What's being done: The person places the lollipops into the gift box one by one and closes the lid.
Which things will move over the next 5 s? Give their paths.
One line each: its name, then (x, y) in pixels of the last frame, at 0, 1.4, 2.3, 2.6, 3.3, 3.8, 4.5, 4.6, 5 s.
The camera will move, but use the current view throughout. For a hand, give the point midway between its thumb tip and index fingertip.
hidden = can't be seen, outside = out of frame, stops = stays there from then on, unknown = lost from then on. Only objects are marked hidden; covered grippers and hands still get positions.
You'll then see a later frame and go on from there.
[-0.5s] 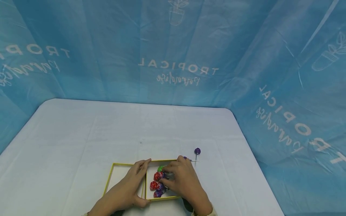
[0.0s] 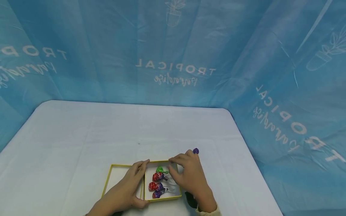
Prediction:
purple lollipop: (196, 151) (196, 151) (196, 151) (196, 151) (195, 152) (195, 152) (195, 150) (193, 149) (186, 148)
right hand: (169, 164) (196, 149) (195, 152) (196, 152) (196, 154) (196, 155) (195, 152) (194, 151) (186, 149)

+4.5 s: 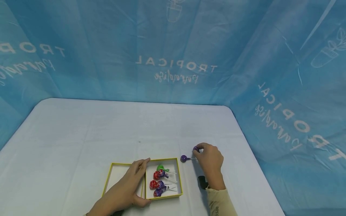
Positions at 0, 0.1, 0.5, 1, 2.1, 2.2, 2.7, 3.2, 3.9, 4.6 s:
purple lollipop: (196, 149) (195, 148) (187, 147) (175, 152) (161, 168) (160, 169) (159, 172) stops
right hand: (196, 150) (195, 149) (187, 148) (174, 153) (160, 168) (160, 170) (159, 174) stops

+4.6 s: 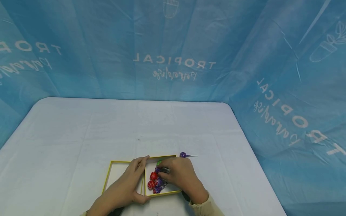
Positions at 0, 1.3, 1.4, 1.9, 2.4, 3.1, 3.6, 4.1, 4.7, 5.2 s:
right hand: (158, 172) (182, 154) (183, 154) (184, 156) (184, 156) (184, 157) (183, 158) (183, 155) stops

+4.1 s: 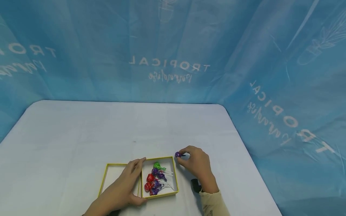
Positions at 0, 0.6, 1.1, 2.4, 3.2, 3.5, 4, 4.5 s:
purple lollipop: (178, 155) (177, 154) (177, 153) (155, 171) (153, 176) stops
right hand: (179, 157) (177, 156) (177, 155) (156, 174) (154, 179) stops

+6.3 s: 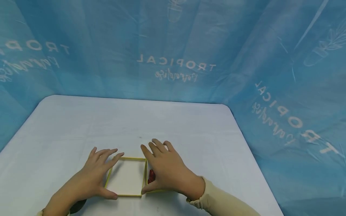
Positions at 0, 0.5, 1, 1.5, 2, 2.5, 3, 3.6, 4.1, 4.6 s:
yellow gift box lid: (127, 176) (127, 176) (125, 176) (124, 176) (116, 166) (157, 165) (170, 174) (170, 178) (166, 175) (164, 171)
left hand: (122, 175) (120, 175) (122, 175) (121, 175) (106, 162) (134, 167) (151, 174) (157, 179) (153, 175) (153, 172)
right hand: (141, 169) (128, 183) (131, 179) (132, 180) (128, 167) (171, 156) (185, 162) (184, 162) (183, 171) (177, 168)

